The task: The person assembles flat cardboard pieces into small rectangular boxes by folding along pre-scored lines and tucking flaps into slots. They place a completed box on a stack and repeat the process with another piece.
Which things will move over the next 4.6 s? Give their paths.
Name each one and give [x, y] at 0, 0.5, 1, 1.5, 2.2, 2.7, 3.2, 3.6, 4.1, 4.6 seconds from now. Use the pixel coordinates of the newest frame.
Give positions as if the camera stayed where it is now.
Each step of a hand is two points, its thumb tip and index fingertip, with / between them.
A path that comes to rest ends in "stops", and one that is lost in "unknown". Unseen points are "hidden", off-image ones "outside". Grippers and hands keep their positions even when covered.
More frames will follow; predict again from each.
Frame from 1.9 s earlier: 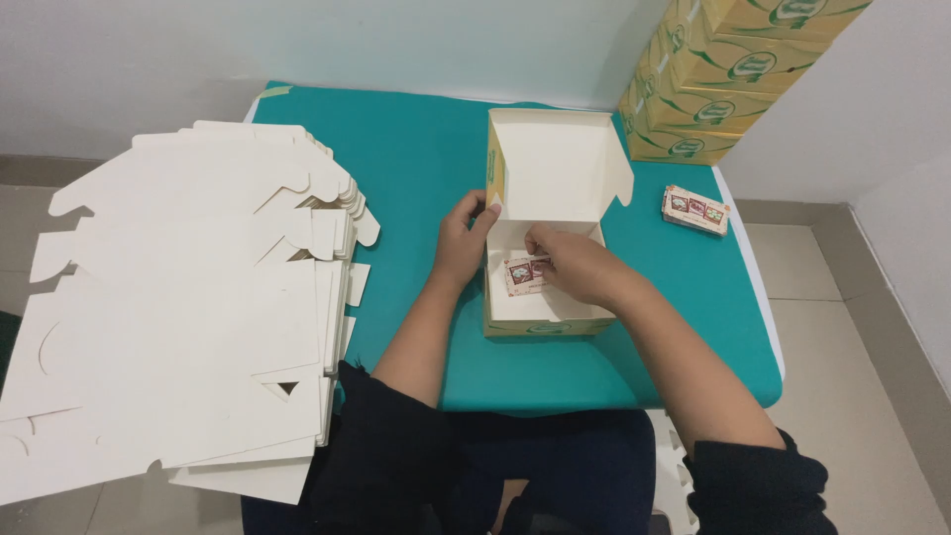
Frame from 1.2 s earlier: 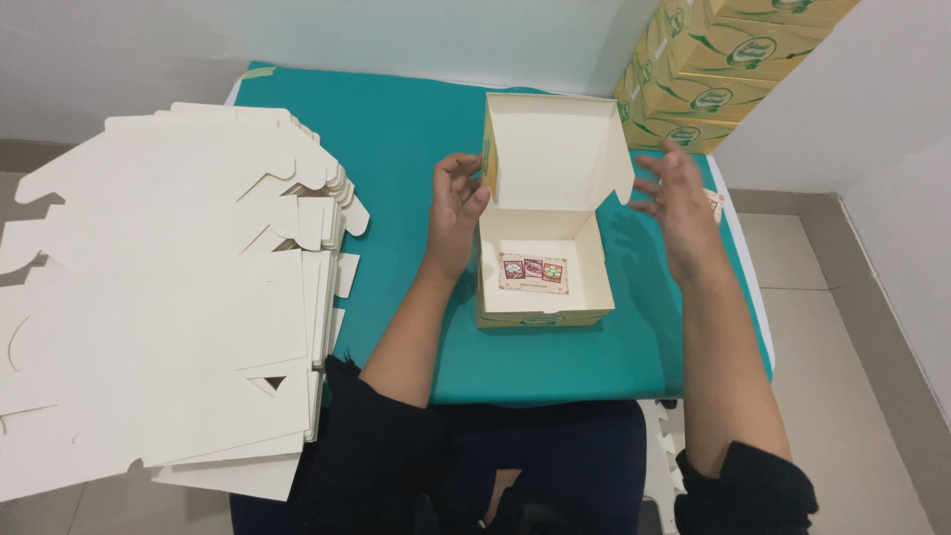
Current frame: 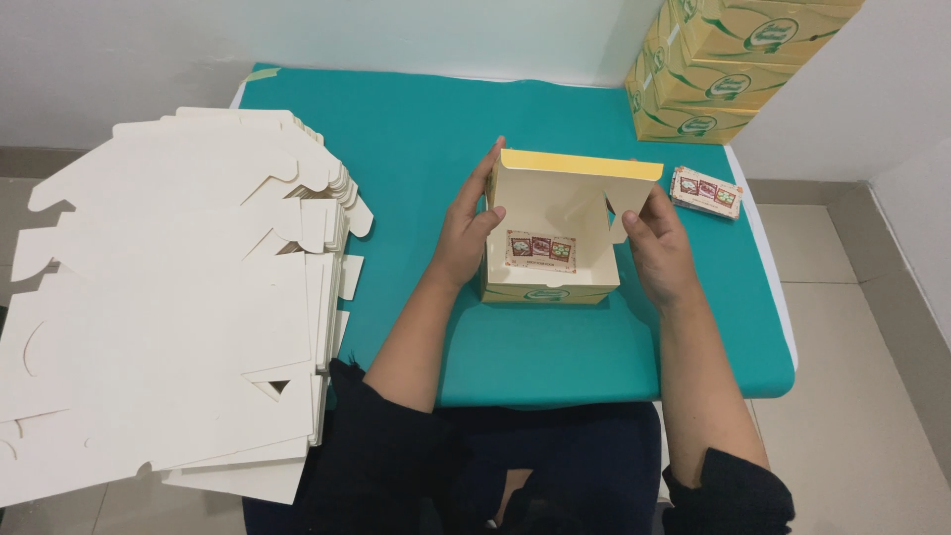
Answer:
yellow snack box: [556, 233] [558, 233] [556, 237] [559, 226] [559, 222] [558, 222] [553, 224] [798, 35] outside outside
left hand: [503, 211]/[502, 145] [503, 211]/[502, 145] [502, 218]/[505, 147] [493, 213]/[513, 156] [541, 261]/[525, 176] [534, 239]/[525, 181] [524, 229]/[484, 197] [784, 103]/[692, 41] outside outside
right hand: [623, 213]/[627, 167] [623, 216]/[630, 170] [618, 228]/[630, 177] [611, 223]/[628, 183] [607, 264]/[602, 228] [613, 254]/[599, 235] [606, 260]/[625, 231] [818, 144]/[852, 96] outside outside

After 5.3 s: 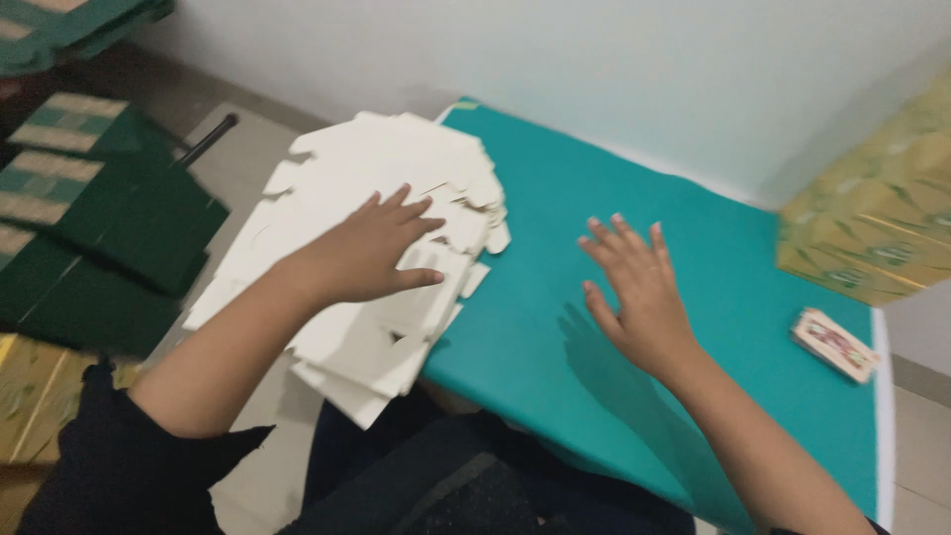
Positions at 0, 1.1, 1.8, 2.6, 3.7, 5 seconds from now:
flat white and yellow cardboard box blank: [345, 238] [261, 262] [354, 248] [580, 339] stops
left hand: [444, 279]/[437, 228] [224, 372]/[236, 309] [300, 277]/[328, 238] [525, 417]/[514, 414] [537, 474]/[543, 406] [527, 480]/[540, 407]
right hand: [586, 283]/[578, 240] [321, 341]/[287, 321] [451, 298]/[420, 279] [613, 451]/[618, 447] [583, 441]/[591, 425] [596, 442]/[594, 422]

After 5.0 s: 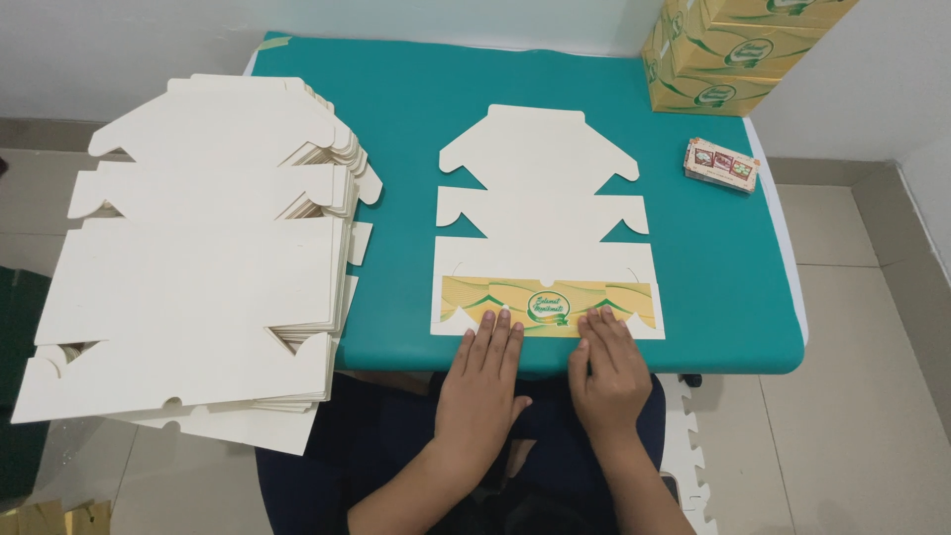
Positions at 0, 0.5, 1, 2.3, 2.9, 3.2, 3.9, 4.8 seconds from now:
left hand: [530, 397]/[521, 323] [549, 368]/[557, 312] [517, 378]/[508, 307] [561, 368]/[539, 295] [562, 374]/[541, 297] [568, 387]/[541, 299] [552, 400]/[498, 303] [532, 362]/[502, 304]
right hand: [589, 339]/[581, 320] [543, 355]/[544, 321] [535, 351]/[556, 298] [572, 224]/[570, 211] [547, 303]/[549, 307] [598, 323]/[597, 315] [603, 318]/[605, 305] [590, 322]/[604, 299]

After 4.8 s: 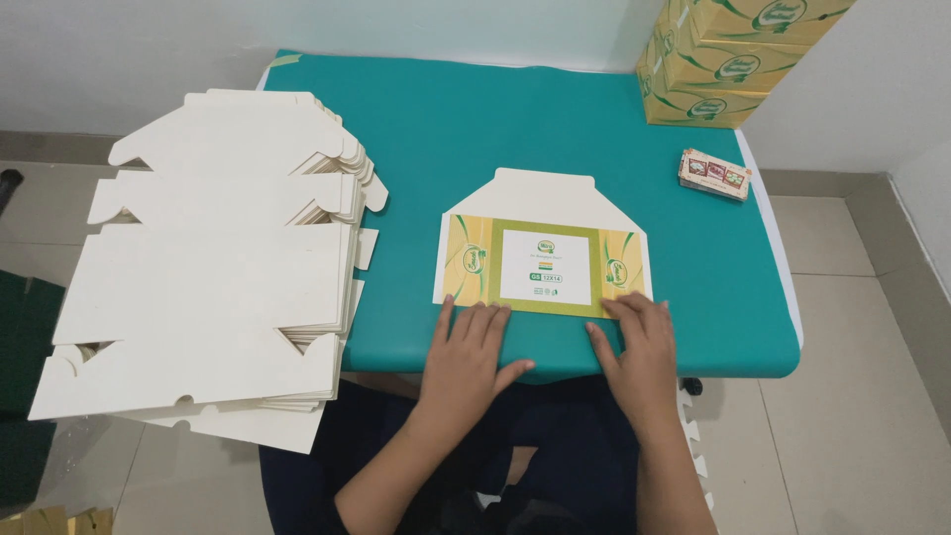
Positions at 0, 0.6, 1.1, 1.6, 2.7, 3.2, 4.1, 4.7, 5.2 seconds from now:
flat white and yellow cardboard box blank: [545, 253] [554, 253] [595, 259] [549, 225] [550, 235] stops
left hand: [535, 365]/[505, 308] [483, 308]/[447, 276] [475, 291]/[452, 270] [516, 287]/[482, 245] [542, 388]/[529, 316] [538, 384]/[528, 315] [544, 383]/[524, 314] [525, 342]/[500, 295] [488, 300]/[455, 260]
right hand: [591, 325]/[605, 303] [608, 329]/[655, 284] [641, 333]/[732, 294] [541, 333]/[557, 291] [589, 337]/[573, 329] [586, 335]/[572, 328] [611, 338]/[597, 330] [583, 341]/[573, 324] [655, 224]/[684, 205]

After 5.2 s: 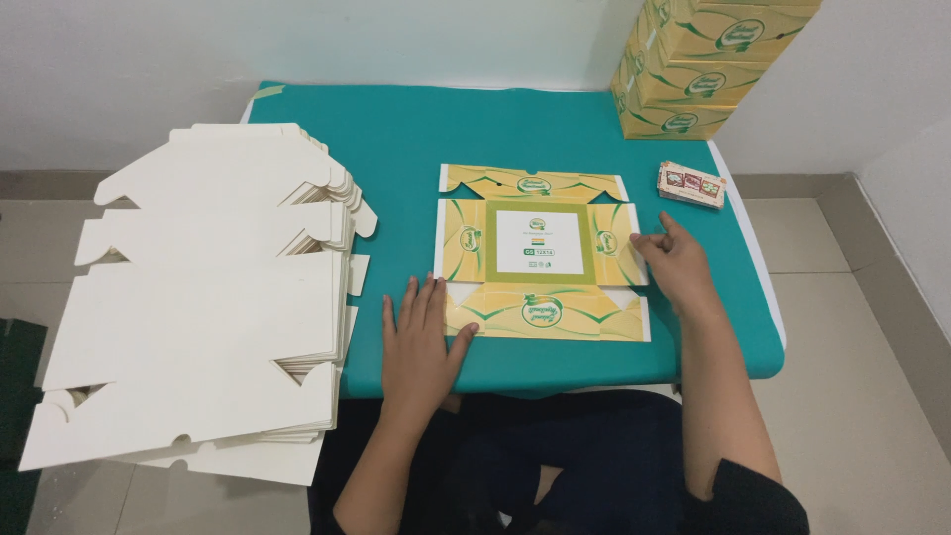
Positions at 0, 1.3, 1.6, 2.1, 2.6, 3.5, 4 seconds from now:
flat white and yellow cardboard box blank: [539, 250] [554, 297] [555, 294] stops
left hand: [478, 320]/[444, 282] [424, 340]/[412, 320] [444, 392]/[440, 347] [451, 390]/[441, 347] [470, 392]/[463, 343] [464, 353]/[437, 344] [481, 341]/[443, 347]
right hand: [635, 236]/[662, 217] [448, 416]/[452, 358] [451, 392]/[448, 350] [462, 388]/[450, 352] [530, 397]/[519, 347] [533, 370]/[515, 342] [547, 377]/[530, 346]

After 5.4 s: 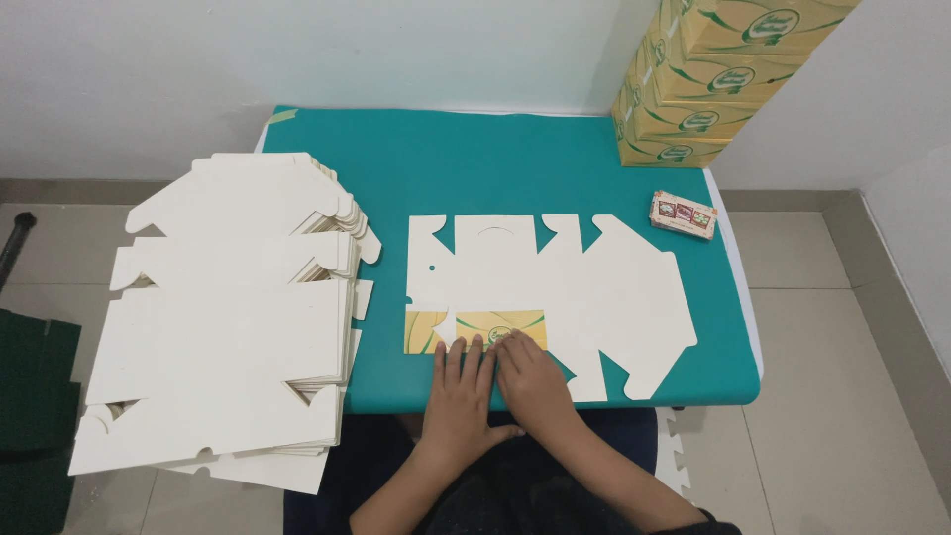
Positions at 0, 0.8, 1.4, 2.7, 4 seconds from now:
left hand: [526, 433]/[493, 347] [534, 410]/[524, 338] [541, 415]/[546, 338] [549, 420]/[550, 345] [550, 416]/[552, 344]
right hand: [497, 362]/[495, 345] [525, 411]/[522, 361] [573, 391]/[571, 361] [602, 364]/[591, 350] [632, 352]/[637, 338]

